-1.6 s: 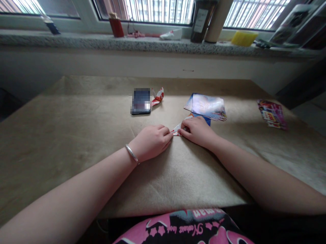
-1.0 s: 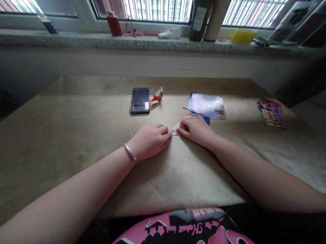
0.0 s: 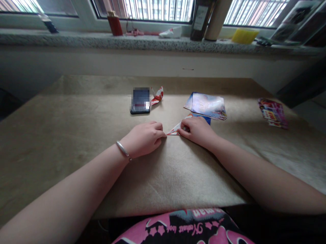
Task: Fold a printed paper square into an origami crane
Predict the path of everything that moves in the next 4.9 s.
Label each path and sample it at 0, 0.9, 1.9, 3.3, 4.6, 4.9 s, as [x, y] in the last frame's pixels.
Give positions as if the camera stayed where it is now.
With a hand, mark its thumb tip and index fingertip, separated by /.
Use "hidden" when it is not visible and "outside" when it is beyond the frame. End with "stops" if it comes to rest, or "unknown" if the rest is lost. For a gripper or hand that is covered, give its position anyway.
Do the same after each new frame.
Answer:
blue and orange printed paper square: [177, 127] [177, 124] [175, 128] [175, 128] [201, 121] [195, 120]
left hand: [159, 138]/[165, 139] [165, 136]/[167, 137] [168, 139]/[169, 138] [159, 138]/[165, 139] [163, 139]/[168, 138] [162, 139]/[170, 137]
right hand: [178, 130]/[183, 131] [177, 134]/[177, 135] [174, 132]/[178, 133] [175, 133]/[179, 132] [174, 132]/[174, 132] [175, 135]/[170, 138]

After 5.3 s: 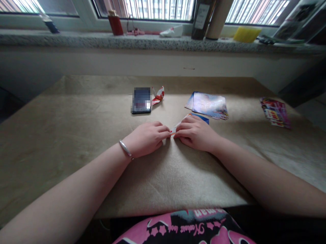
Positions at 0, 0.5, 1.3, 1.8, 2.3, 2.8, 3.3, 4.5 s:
blue and orange printed paper square: [199, 119] [179, 127] [182, 117] [180, 120] [180, 121] [179, 119] [180, 119] [182, 121]
left hand: [162, 140]/[170, 138] [159, 138]/[167, 139] [163, 138]/[170, 137] [160, 137]/[167, 136] [159, 137]/[166, 137] [160, 137]/[166, 135] [157, 136]/[164, 136] [152, 134]/[158, 139]
right hand: [179, 136]/[174, 139] [184, 136]/[181, 139] [178, 135]/[173, 135] [183, 134]/[180, 135] [185, 133]/[183, 134] [181, 131]/[179, 132] [189, 129]/[185, 132] [202, 127]/[199, 132]

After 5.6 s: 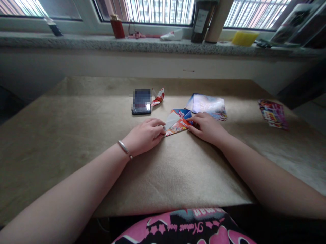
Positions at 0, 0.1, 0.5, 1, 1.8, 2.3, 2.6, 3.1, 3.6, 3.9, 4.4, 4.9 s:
blue and orange printed paper square: [177, 121] [178, 122] [176, 124] [175, 127] [176, 127] [175, 129] [175, 131] [175, 133] [175, 133] [174, 133] [171, 133] [170, 134]
left hand: [163, 135]/[165, 136] [163, 136]/[166, 138] [164, 138]/[170, 138] [163, 138]/[169, 128] [166, 143]/[173, 132] [167, 141]/[173, 132] [167, 140]/[173, 136] [166, 135]/[168, 132] [163, 137]/[168, 117] [160, 133]/[161, 128] [152, 135]/[155, 136] [147, 134]/[149, 137]
right hand: [188, 127]/[185, 122] [187, 127]/[185, 122] [187, 127]/[183, 121] [188, 127]/[184, 122] [194, 120]/[193, 129] [190, 135]/[187, 135] [186, 143]/[180, 133] [189, 138]/[182, 139] [184, 142]/[180, 135] [184, 141]/[178, 133] [186, 139]/[179, 133] [193, 133]/[184, 132]

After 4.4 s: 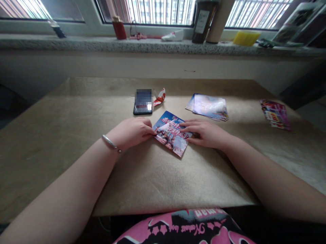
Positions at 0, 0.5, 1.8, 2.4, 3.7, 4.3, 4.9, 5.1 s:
blue and orange printed paper square: [173, 134] [171, 134] [171, 123] [171, 124] [170, 126] [169, 126] [170, 124] [169, 124]
left hand: [154, 135]/[156, 136] [149, 134]/[150, 137] [160, 131]/[149, 132] [153, 133]/[148, 133] [160, 140]/[163, 137] [160, 142]/[156, 142] [168, 147]/[166, 144] [167, 144]/[162, 145]
right hand: [187, 139]/[180, 133] [195, 133]/[185, 132] [182, 128]/[190, 128] [191, 127]/[192, 128] [185, 141]/[182, 140] [182, 142]/[180, 140] [182, 140]/[181, 141] [183, 142]/[180, 142]

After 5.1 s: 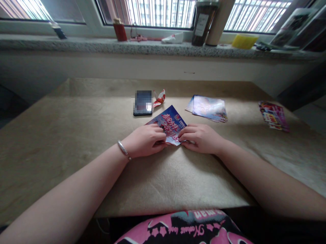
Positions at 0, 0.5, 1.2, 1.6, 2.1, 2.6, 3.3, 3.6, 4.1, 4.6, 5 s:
left hand: [167, 145]/[162, 146] [165, 135]/[160, 139] [163, 132]/[160, 133] [166, 135]/[169, 134] [166, 137]/[168, 135] [166, 137]/[166, 134] [165, 135]/[165, 132] [165, 135]/[165, 132] [166, 136]/[168, 130] [172, 142]/[169, 132] [173, 144]/[172, 133]
right hand: [183, 143]/[180, 143] [182, 140]/[181, 141] [180, 138]/[174, 137] [184, 135]/[177, 135] [183, 134]/[178, 133] [183, 133]/[177, 132] [182, 133]/[175, 131] [182, 133]/[175, 131] [183, 133]/[181, 133] stops

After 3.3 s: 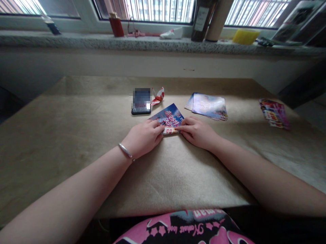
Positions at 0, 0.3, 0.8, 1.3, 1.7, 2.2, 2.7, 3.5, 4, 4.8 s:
left hand: [163, 135]/[164, 131] [163, 134]/[164, 131] [164, 135]/[167, 129] [171, 141]/[168, 131] [172, 144]/[170, 132] [174, 147]/[173, 130] [173, 147]/[173, 132] [170, 148]/[173, 133] stops
right hand: [181, 132]/[174, 130] [181, 132]/[174, 130] [183, 132]/[180, 132] [182, 132]/[179, 133] [182, 133]/[180, 133] [183, 133]/[180, 134] [182, 134]/[175, 135] [183, 134]/[177, 135] [188, 132]/[183, 134] [197, 130]/[193, 134]

